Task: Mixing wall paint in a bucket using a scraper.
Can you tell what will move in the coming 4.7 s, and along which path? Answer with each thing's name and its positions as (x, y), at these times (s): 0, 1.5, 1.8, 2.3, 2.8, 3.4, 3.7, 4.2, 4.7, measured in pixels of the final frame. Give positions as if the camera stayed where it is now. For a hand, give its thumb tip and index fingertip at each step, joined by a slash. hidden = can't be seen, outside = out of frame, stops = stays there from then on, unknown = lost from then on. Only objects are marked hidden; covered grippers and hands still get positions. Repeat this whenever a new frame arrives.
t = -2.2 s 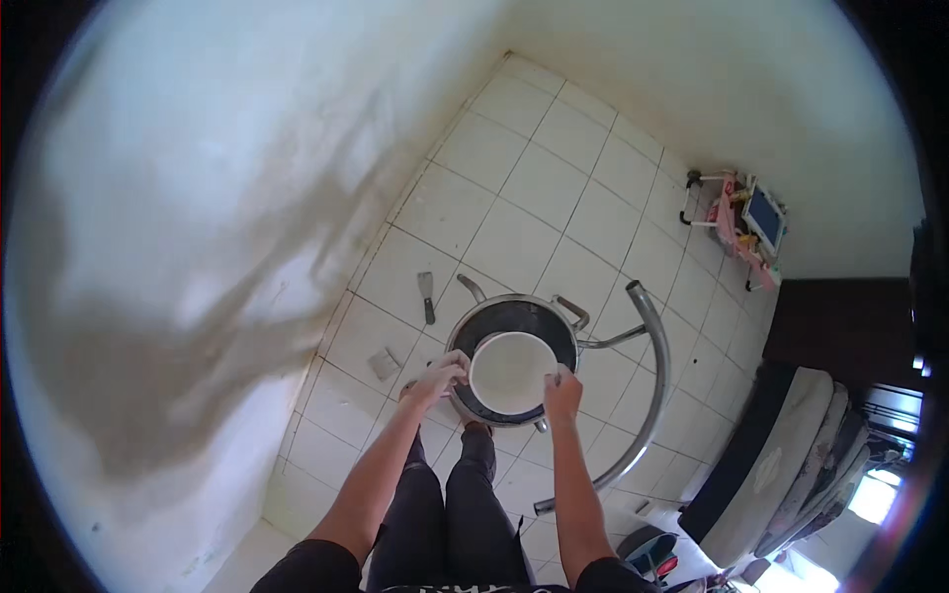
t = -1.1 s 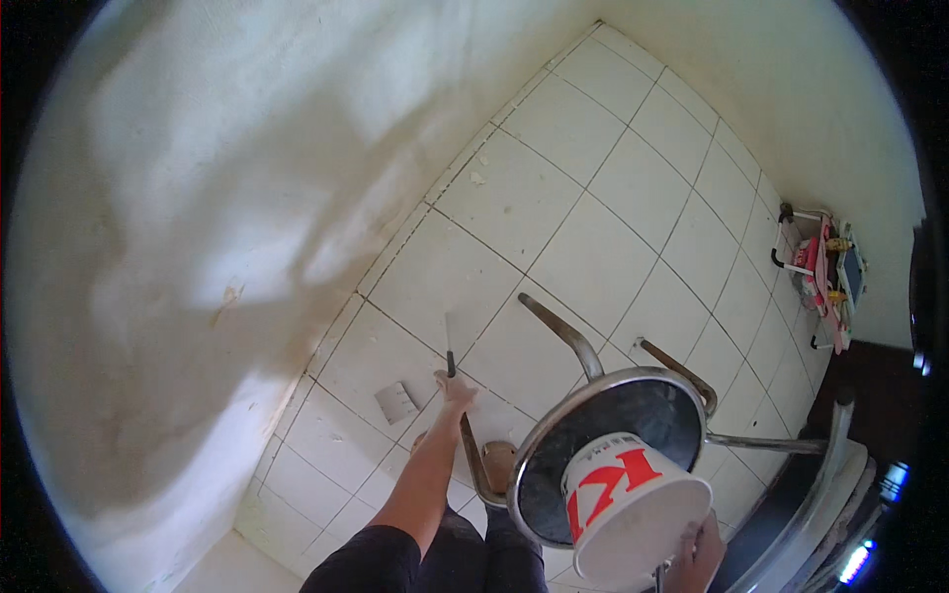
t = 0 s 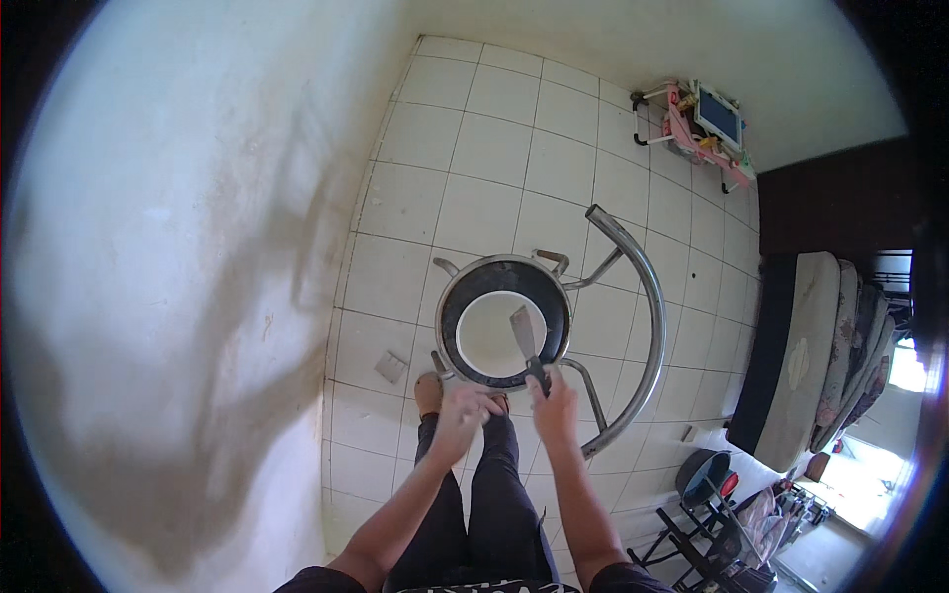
metal scraper with dark handle: (531, 353) (517, 320) (485, 328) (517, 334) (499, 340) (511, 343) (505, 324) stops
left hand: (486, 415)/(491, 407) (463, 348)/(462, 317) (461, 349)/(461, 318) stops
right hand: (533, 379)/(539, 378) (517, 343)/(524, 339) (496, 347)/(500, 338) (524, 355)/(530, 348) (508, 350)/(512, 347) (521, 352)/(525, 353) (507, 334)/(512, 330) (520, 341)/(523, 340) (516, 341)/(521, 337)

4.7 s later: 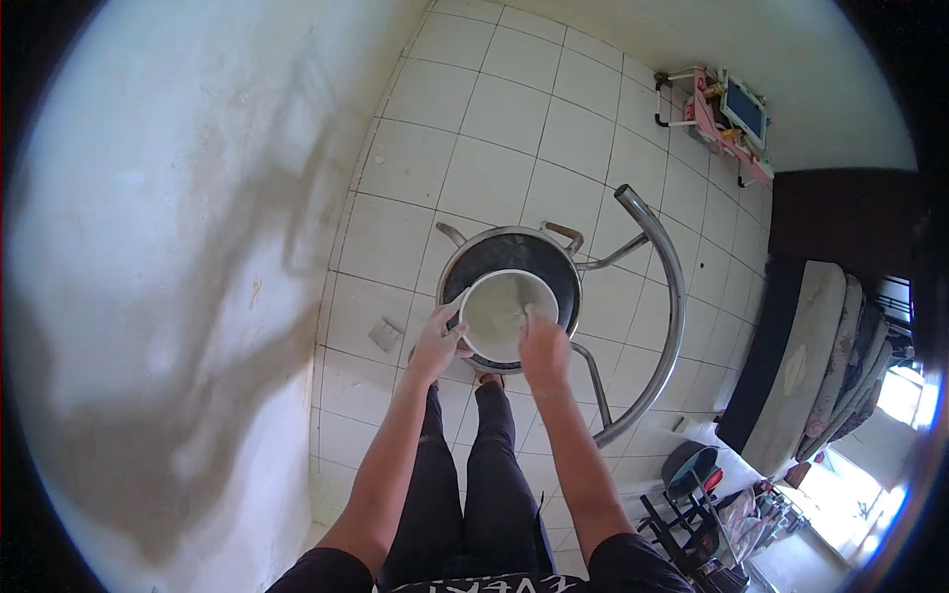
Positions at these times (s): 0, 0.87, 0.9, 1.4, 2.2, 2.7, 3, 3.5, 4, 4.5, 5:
metal scraper with dark handle: (526, 310) (497, 321) (497, 320) (536, 321) (529, 320) (498, 328) (501, 311) (514, 317) (508, 311) (512, 312) (502, 311)
right hand: (522, 323)/(528, 319) (507, 326)/(510, 319) (508, 326)/(511, 320) (542, 327)/(544, 327) (530, 329)/(535, 326) (503, 331)/(507, 330) (508, 310)/(510, 309) (526, 319)/(528, 318) (520, 311)/(523, 312) stops

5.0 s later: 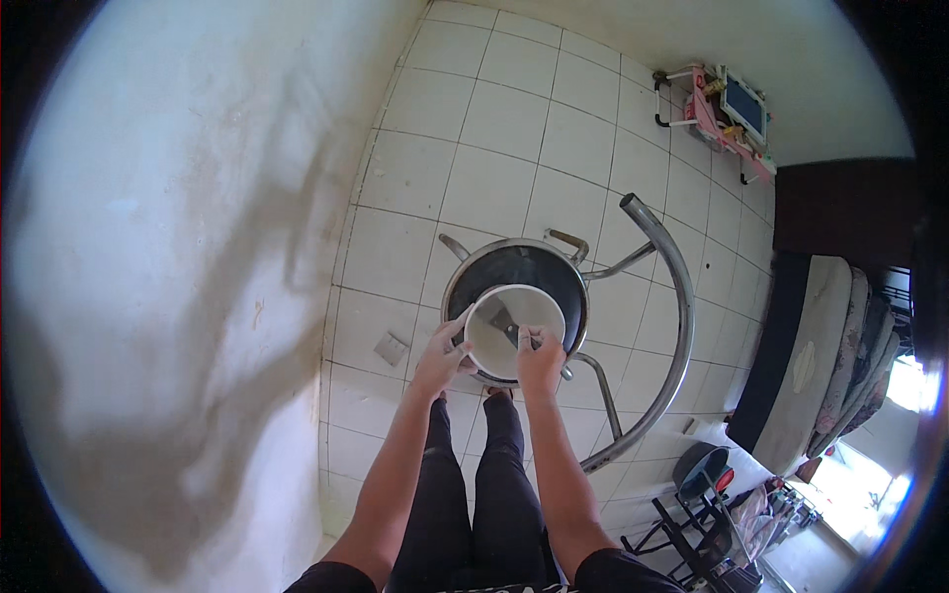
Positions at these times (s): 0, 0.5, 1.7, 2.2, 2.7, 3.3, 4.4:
metal scraper with dark handle: (509, 326) (507, 326) (544, 336) (501, 327) (539, 323) (518, 333) (515, 318)
right hand: (527, 328)/(529, 332) (521, 328)/(523, 331) (547, 339)/(550, 341) (505, 330)/(509, 329) (545, 328)/(547, 329) (523, 339)/(527, 338) (519, 320)/(526, 319)

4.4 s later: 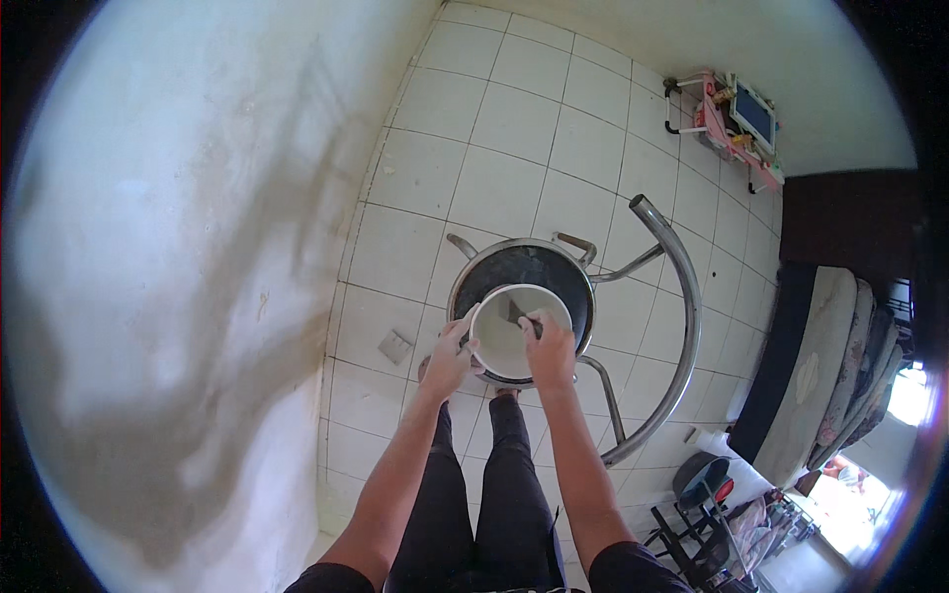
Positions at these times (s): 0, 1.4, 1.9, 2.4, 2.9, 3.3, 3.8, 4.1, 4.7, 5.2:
metal scraper with dark handle: (520, 317) (505, 350) (520, 318) (535, 356) (520, 318) (515, 337) (538, 356) (538, 322) (530, 359) (529, 305)
left hand: (476, 341)/(475, 315) (499, 354)/(481, 335) (501, 354)/(484, 334) (499, 355)/(483, 339) (499, 355)/(484, 340) (500, 353)/(486, 339) stops
right hand: (525, 320)/(532, 319) (527, 371)/(505, 355) (543, 339)/(525, 328) (530, 360)/(534, 348) (527, 315)/(530, 308) (525, 338)/(526, 326) (553, 363)/(544, 353) (546, 334)/(538, 324) (536, 363)/(527, 353) (537, 315)/(531, 304)

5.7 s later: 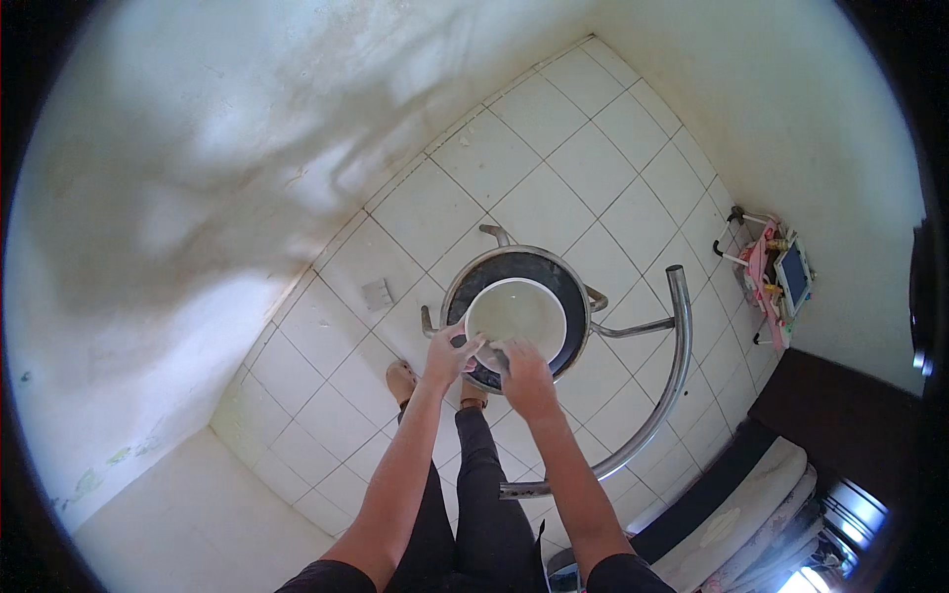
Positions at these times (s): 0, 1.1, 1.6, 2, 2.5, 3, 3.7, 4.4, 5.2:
metal scraper with dark handle: (497, 356) (529, 343) (532, 315) (516, 341) (501, 349) (539, 330) (521, 320) (505, 320) (516, 320)
white bucket with red lettering: (515, 325) (519, 324) (512, 331) (498, 338) (504, 336) (517, 330) (521, 326) (518, 324) (513, 327)
left hand: (482, 337)/(477, 330) (479, 340)/(473, 326) (476, 347)/(473, 327) (462, 352)/(464, 337) (468, 355)/(470, 337) (481, 346)/(477, 325) stops
right hand: (500, 362)/(496, 343) (535, 347)/(541, 339) (536, 317)/(543, 311) (516, 345)/(522, 334) (503, 355)/(509, 342) (536, 333)/(542, 324) (523, 333)/(521, 314) (516, 359)/(501, 345) (524, 358)/(512, 339)

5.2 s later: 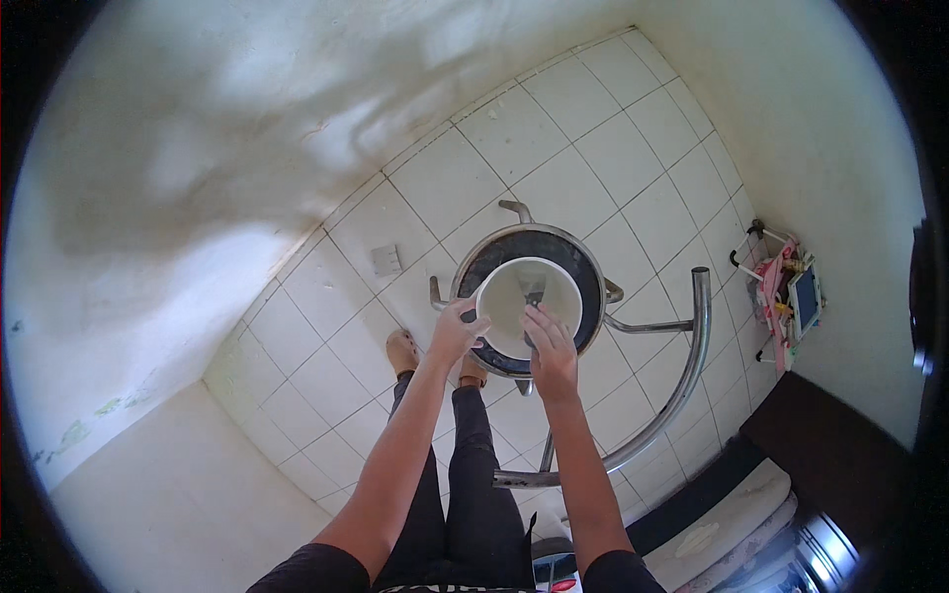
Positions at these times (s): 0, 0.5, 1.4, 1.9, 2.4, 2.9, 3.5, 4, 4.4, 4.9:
metal scraper with dark handle: (534, 301) (518, 342) (530, 326) (538, 304) (511, 310) (528, 312) (543, 319) (552, 320) (524, 324) (554, 298)
right hand: (537, 343)/(527, 320) (524, 359)/(519, 342) (529, 322)/(535, 321) (574, 311)/(567, 309) (509, 310)/(516, 295) (527, 314)/(528, 297) (542, 334)/(542, 312) (553, 324)/(560, 317) (518, 319)/(526, 315) (556, 298)/(562, 293)

